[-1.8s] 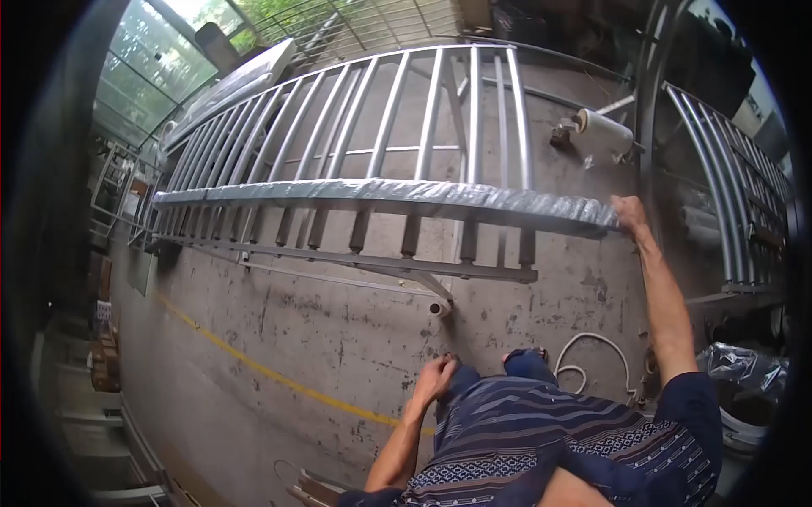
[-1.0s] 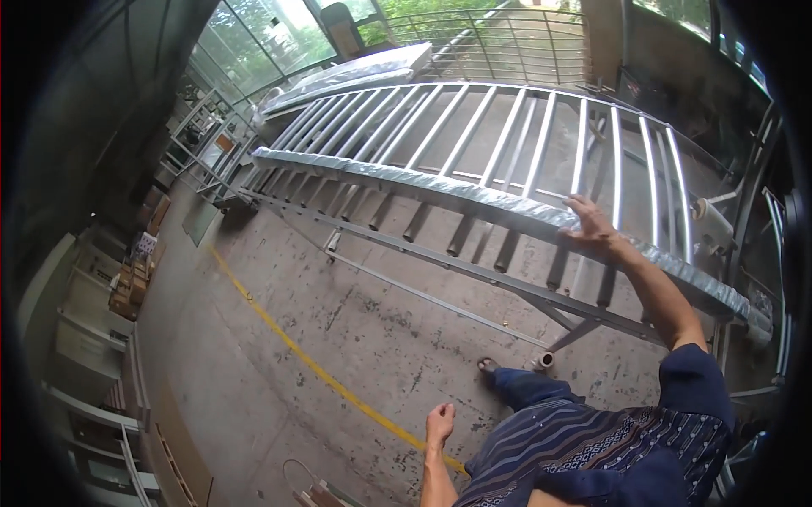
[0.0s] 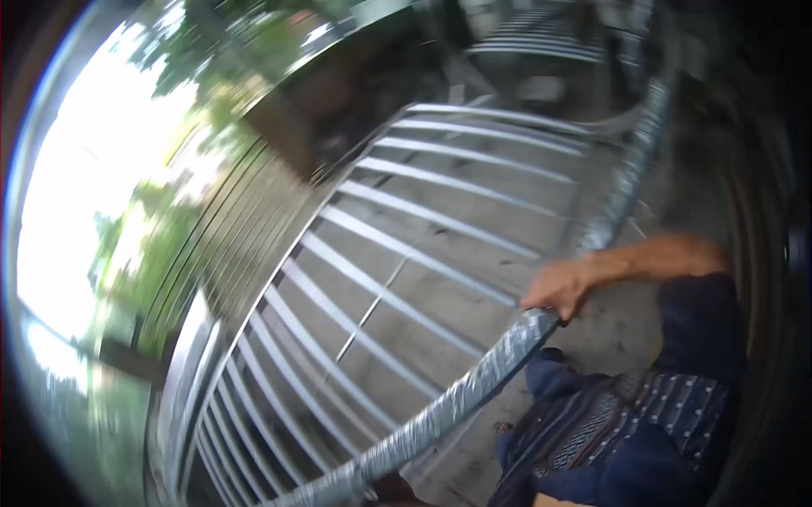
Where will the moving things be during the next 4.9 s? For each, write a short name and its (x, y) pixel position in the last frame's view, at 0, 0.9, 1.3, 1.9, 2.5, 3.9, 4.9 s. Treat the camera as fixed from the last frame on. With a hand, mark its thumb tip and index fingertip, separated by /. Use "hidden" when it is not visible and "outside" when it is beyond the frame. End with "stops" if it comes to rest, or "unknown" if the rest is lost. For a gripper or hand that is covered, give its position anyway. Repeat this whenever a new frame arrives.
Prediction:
long plastic-wrapped bundle: (514, 349) (580, 253) (551, 235) (600, 259) (698, 298) hidden (766, 140)
left hand: (385, 434)/(363, 425) (494, 178)/(511, 189) (517, 119)/(537, 138) (602, 151)/(617, 173) (714, 245)/(716, 270) (780, 210)/(781, 220) (763, 143)/(766, 151)
right hand: (563, 324)/(532, 314) (530, 254)/(532, 238) (543, 259)/(558, 244) (556, 346)/(581, 352) (559, 433)/(572, 451) (777, 282)/(777, 302) (770, 199)/(774, 218)

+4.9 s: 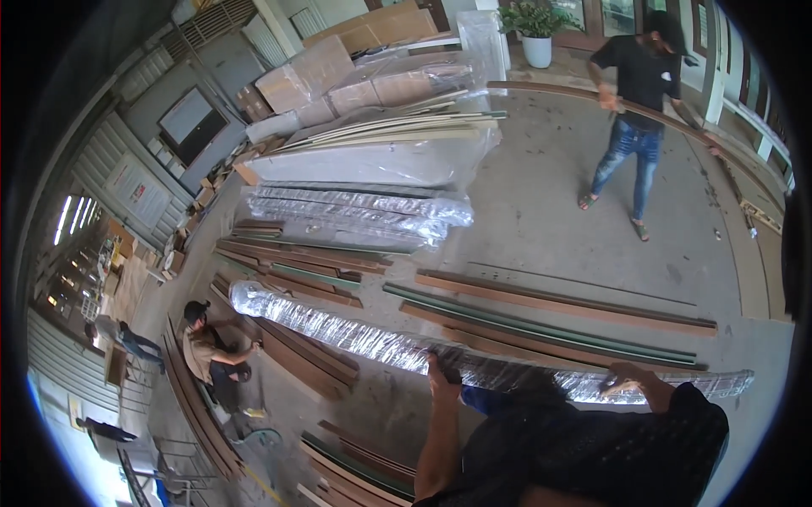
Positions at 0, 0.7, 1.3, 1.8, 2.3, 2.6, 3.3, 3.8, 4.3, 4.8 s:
long plastic-wrapped bundle: (482, 371) (375, 270) (333, 210) (333, 183) (334, 166) (333, 165) (313, 170) stops
left hand: (437, 349)/(448, 342) (355, 281)/(370, 279) (322, 233)/(338, 233) (318, 207)/(331, 218) (325, 189)/(332, 199) (325, 185)/(328, 189) (359, 263)/(360, 265) (370, 256)/(380, 263) (387, 317)/(391, 313) (424, 297)/(427, 291)
right hand: (606, 402)/(612, 381) (507, 336)/(524, 323) (439, 278)/(458, 251) (418, 236)/(427, 220) (386, 198)/(396, 185) (378, 194)/(386, 181) (385, 200)/(392, 197) (373, 199)/(378, 199) (344, 245)/(347, 244) (322, 310)/(323, 305)

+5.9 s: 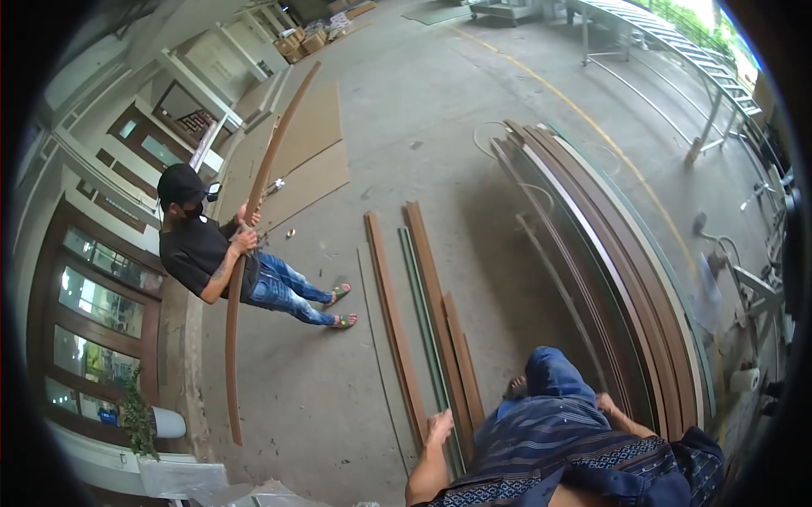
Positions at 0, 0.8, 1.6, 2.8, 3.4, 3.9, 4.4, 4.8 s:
left hand: (452, 410)/(453, 416) (400, 283)/(405, 290) (412, 118)/(413, 116) (580, 84)/(582, 86) (626, 102)/(624, 106) (702, 128)/(700, 134) (735, 150)/(735, 156) (764, 176)/(764, 182)
right hand: (587, 399)/(594, 400) (486, 176)/(488, 180) (483, 156)/(485, 163) (542, 97)/(543, 106) (643, 142)/(640, 150) (647, 168)/(639, 168) (738, 207)/(735, 212) (752, 208)/(750, 214)

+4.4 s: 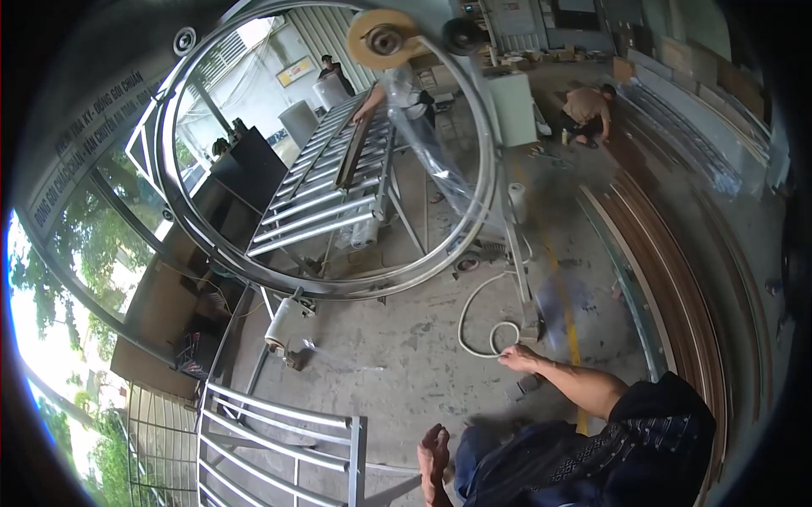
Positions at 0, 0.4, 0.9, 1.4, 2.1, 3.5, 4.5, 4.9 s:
left hand: (443, 430)/(438, 426) (400, 351)/(400, 347) (362, 358)/(365, 358) (329, 281)/(331, 280) (359, 205)/(356, 205) stops
right hand: (500, 361)/(505, 363) (458, 344)/(462, 343) (485, 370)/(491, 378) (490, 389)/(489, 389) (370, 253)/(375, 255) (361, 208)/(370, 190) (367, 204)/(374, 189) (368, 202)/(377, 185)

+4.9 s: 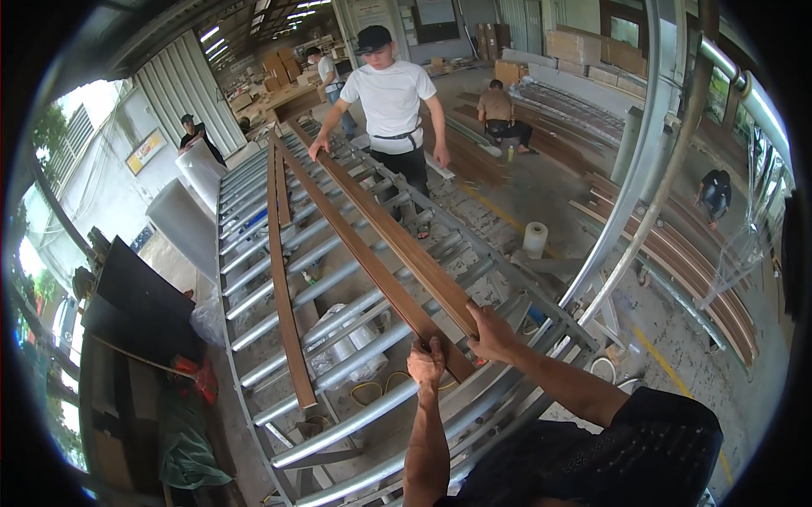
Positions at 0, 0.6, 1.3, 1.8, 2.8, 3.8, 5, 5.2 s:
long brown wooden plank: (368, 262) (367, 262) (373, 246) (386, 225) (401, 246) hidden hidden hidden
wide brown wooden plank: (396, 237) (409, 249) (409, 249) hidden hidden hidden hidden hidden
long green and brown strip: (280, 285) (280, 285) (280, 285) (280, 285) (316, 264) (390, 235) (406, 265) (414, 261)
left hand: (437, 338)/(425, 339) (431, 345)/(438, 348) (421, 302)/(422, 295) (430, 277)/(433, 268) (379, 368)/(384, 363) (434, 284)/(436, 306) (380, 328)/(382, 329) (360, 305)/(358, 305)
right hand: (474, 338)/(473, 304) (451, 387)/(453, 339) (465, 383)/(470, 336) (475, 352)/(476, 306) (389, 373)/(387, 371) (472, 355)/(482, 332) (475, 341)/(470, 330) (487, 378)/(479, 327)

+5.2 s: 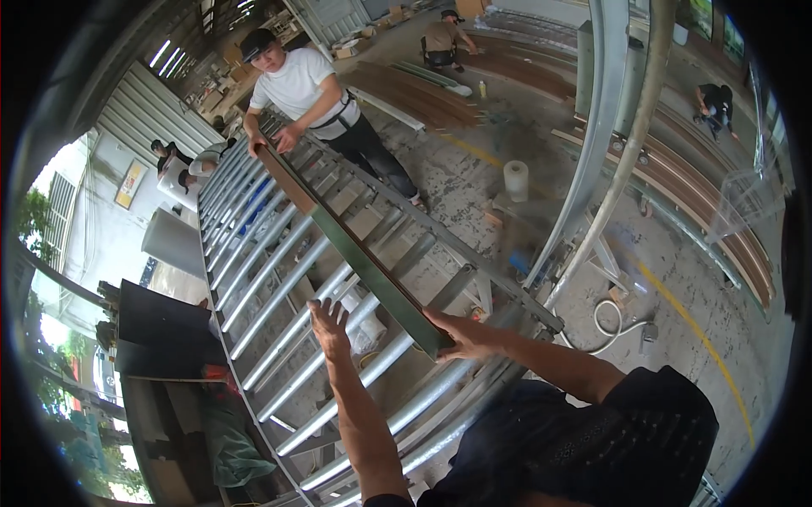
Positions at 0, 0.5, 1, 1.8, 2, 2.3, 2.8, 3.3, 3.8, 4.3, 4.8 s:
long green and brown strip: (351, 251) (353, 244) (337, 241) (333, 238) (352, 246) (392, 305) (448, 342) (404, 324) (401, 338) (416, 353) (442, 368)
short brown wooden strip: (287, 180) (342, 241) (318, 283) hidden hidden hidden hidden hidden hidden hidden hidden
clear plastic wrapping film: (751, 177) (751, 177) (751, 177) (751, 177) (751, 177) (751, 177) (751, 177) (751, 177) (751, 177) (597, 165) (569, 243)
left hand: (310, 304)/(318, 298) (377, 252)/(350, 259) (387, 269)/(372, 263) (372, 281)/(379, 277) (377, 297)/(386, 296) (421, 368)/(423, 363) (491, 431)/(480, 420) (467, 458)/(472, 442) (461, 461)/(468, 444) (476, 462)/(478, 444) (492, 444)/(499, 431)
right hand: (438, 361)/(426, 308) (429, 342)/(430, 302) (417, 346)/(412, 311) (410, 326)/(408, 324) (419, 345)/(420, 351) (473, 383)/(471, 410) (534, 454)/(527, 437) (669, 319)/(666, 322) (682, 239)/(690, 212) (584, 343)/(580, 345) (541, 404)/(531, 405)

